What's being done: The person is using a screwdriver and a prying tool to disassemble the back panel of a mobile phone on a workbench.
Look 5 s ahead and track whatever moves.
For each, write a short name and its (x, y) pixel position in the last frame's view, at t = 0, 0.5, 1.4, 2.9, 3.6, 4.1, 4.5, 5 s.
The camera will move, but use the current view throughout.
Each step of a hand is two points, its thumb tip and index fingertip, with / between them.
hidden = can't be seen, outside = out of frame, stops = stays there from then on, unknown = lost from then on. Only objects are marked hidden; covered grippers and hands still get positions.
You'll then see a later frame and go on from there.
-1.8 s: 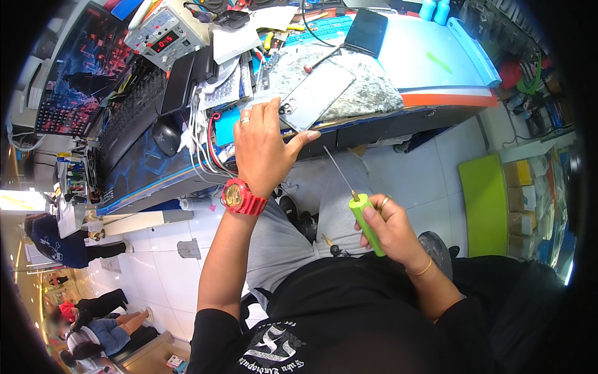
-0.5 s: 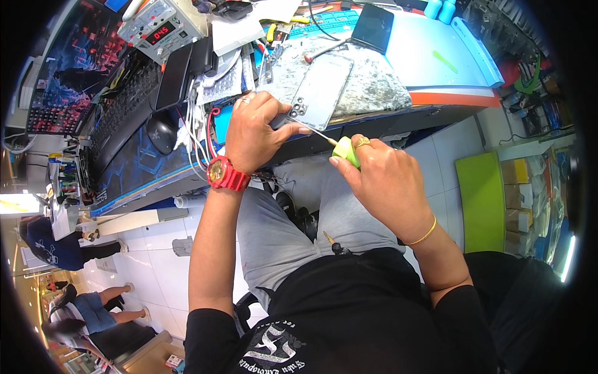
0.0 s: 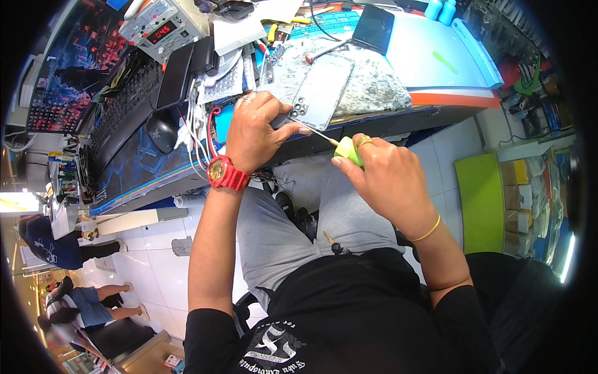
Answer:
green rotary tool with thin metal shaft: (349, 152) (350, 152) (345, 151) (353, 158) (378, 178) (374, 165) (372, 160) (366, 172)
left hand: (303, 132)/(286, 111) (304, 132)/(286, 113) (301, 130)/(286, 111) (311, 136)/(293, 119) (316, 134)/(307, 104) (312, 134)/(305, 104) (315, 137)/(306, 104) (310, 135)/(305, 103)
right hand: (339, 162)/(358, 148) (339, 160)/(357, 147) (335, 161)/(356, 153) (343, 166)/(362, 158) (366, 183)/(379, 171) (364, 175)/(379, 149) (363, 172)/(378, 146) (353, 179)/(372, 160)

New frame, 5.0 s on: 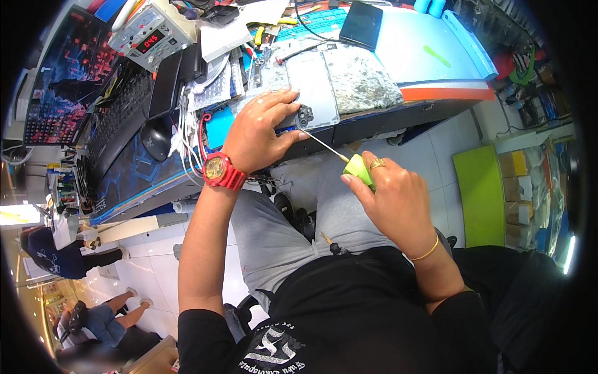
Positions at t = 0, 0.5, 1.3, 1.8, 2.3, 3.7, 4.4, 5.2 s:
green rotary tool with thin metal shaft: (359, 171) (358, 178) (350, 213) (347, 212) (344, 211) (344, 214) (346, 214) hidden
right hand: (346, 179)/(366, 159) (345, 182)/(365, 171) (349, 172)/(332, 204) (346, 171)/(329, 201) (344, 171)/(324, 200) stops

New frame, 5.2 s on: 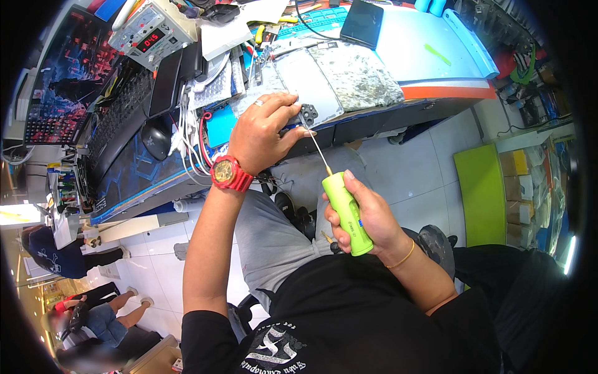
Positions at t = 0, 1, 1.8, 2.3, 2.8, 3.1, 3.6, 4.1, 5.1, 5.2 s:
green rotary tool with thin metal shaft: hidden (343, 206) (348, 205) (347, 204) (347, 204) (346, 200) (345, 198) (344, 194) stops

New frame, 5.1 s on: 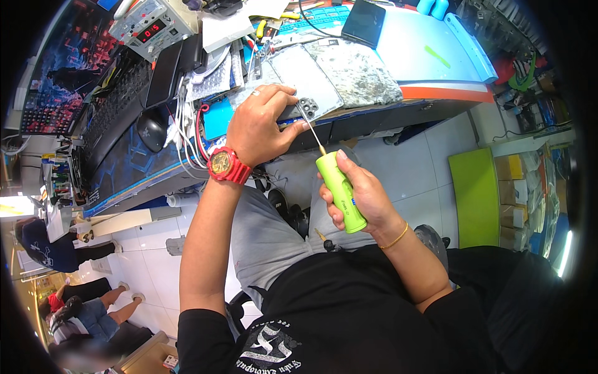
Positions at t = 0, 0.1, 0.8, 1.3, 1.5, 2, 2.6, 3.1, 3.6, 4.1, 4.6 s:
green rotary tool with thin metal shaft: (339, 189) (339, 189) (356, 199) (353, 202) stops
left hand: (301, 125)/(292, 103) (301, 125)/(292, 103) (308, 127)/(295, 97) (308, 128)/(295, 97) (304, 128)/(295, 97) (318, 126)/(299, 97) (330, 118)/(312, 105) stops
right hand: (343, 147)/(320, 175) (343, 147)/(320, 175) (366, 159)/(340, 180) (364, 165)/(338, 185) stops

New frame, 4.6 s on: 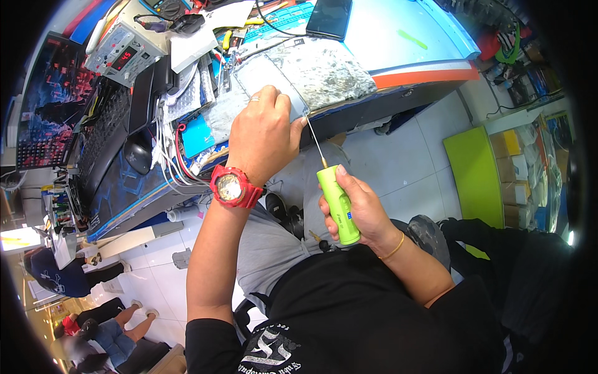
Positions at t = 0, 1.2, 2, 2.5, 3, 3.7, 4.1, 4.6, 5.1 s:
green rotary tool with thin metal shaft: (337, 202) hidden hidden (337, 201) (339, 200) (336, 200) (336, 200) (325, 205) (326, 204)

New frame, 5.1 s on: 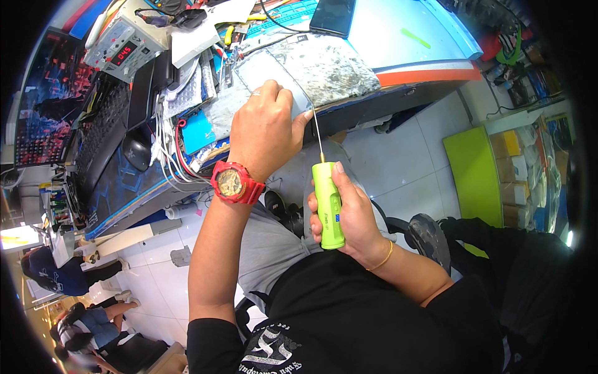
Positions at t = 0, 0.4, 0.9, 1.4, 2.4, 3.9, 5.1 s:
green rotary tool with thin metal shaft: (328, 202) (328, 202) (331, 200) (340, 198) (342, 188) (352, 180) (350, 174)
right hand: (340, 162)/(314, 183) (341, 161)/(312, 184) (342, 159)/(315, 181) (349, 156)/(322, 180) (344, 151)/(332, 174) (345, 151)/(345, 167) (341, 142)/(341, 162)

